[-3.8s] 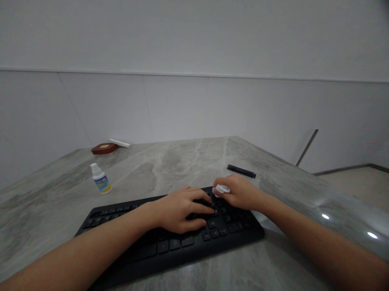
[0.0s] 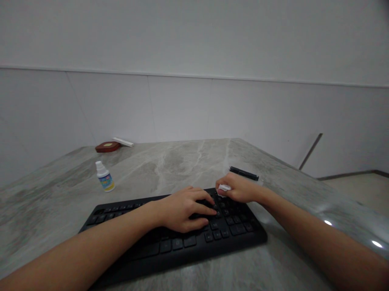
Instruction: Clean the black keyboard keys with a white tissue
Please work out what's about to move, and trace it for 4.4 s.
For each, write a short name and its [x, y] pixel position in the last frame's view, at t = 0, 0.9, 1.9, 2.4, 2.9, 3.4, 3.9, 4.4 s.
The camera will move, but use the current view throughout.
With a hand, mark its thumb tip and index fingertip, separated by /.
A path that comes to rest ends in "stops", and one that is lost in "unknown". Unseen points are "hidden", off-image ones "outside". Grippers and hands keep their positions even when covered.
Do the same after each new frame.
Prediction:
crumpled white tissue: [224, 188] [222, 194] [222, 194] [221, 195] [225, 190] [223, 194] [226, 197] [227, 200]
right hand: [219, 192]/[221, 198] [220, 197]/[215, 198] [220, 197]/[216, 200] [221, 197]/[216, 200] [218, 194]/[217, 194] [219, 197]/[218, 200] [222, 203]/[222, 206] [222, 207]/[222, 209]

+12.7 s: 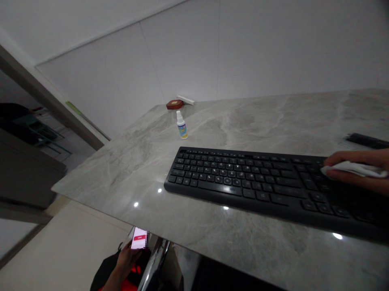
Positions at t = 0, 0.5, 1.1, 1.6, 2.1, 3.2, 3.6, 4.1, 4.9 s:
crumpled white tissue: hidden [351, 168] [354, 166] [357, 162] [358, 172] [358, 174] [359, 173] [361, 177] hidden

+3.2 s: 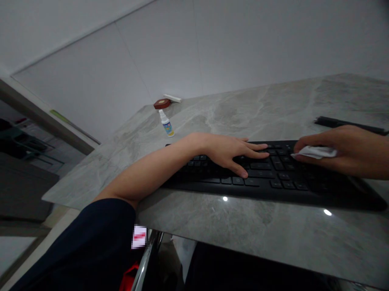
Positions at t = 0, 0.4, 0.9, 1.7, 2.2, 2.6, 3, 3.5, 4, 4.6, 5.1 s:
crumpled white tissue: [315, 152] [316, 151] [316, 154] hidden hidden [311, 162] [312, 163] [312, 162] [312, 162] [315, 162] [311, 162]
left hand: [246, 176]/[270, 155] [267, 171]/[273, 158] [263, 180]/[289, 162] [361, 175]/[348, 175] [316, 154]/[345, 153] [328, 153]/[316, 153] [334, 152]/[327, 153] [332, 149]/[334, 151] [327, 153]/[325, 153] [334, 149]/[328, 146] [322, 151]/[322, 148]
right hand: [289, 157]/[298, 151] [294, 154]/[295, 156] [306, 158]/[301, 160] unknown

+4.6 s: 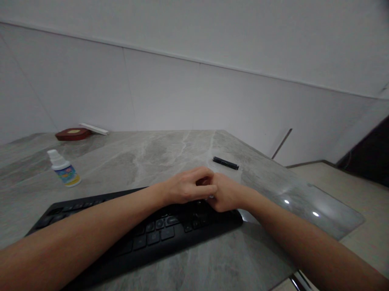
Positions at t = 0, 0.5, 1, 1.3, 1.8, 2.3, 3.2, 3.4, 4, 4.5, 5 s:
crumpled white tissue: [212, 196] [211, 197] [207, 190] [209, 189] [211, 195] [211, 188] [212, 189] [212, 189] [211, 190] [199, 189] [197, 190]
left hand: [214, 189]/[212, 186] [210, 190]/[211, 187] [201, 189]/[197, 192] [186, 199]/[195, 191] [187, 225]/[203, 204] [188, 211]/[191, 210] [188, 223]/[204, 203] [187, 221]/[200, 188] [191, 214]/[213, 194] [202, 219]/[215, 190] [201, 224]/[218, 203]
right hand: [208, 198]/[199, 198] [207, 198]/[201, 197] [205, 196]/[200, 195] [206, 196]/[201, 196] [210, 199]/[205, 199] [210, 194]/[203, 194] [209, 194]/[205, 194] [209, 195]/[205, 196] [207, 196]/[202, 195] [201, 195]/[194, 190] [202, 199]/[201, 195]

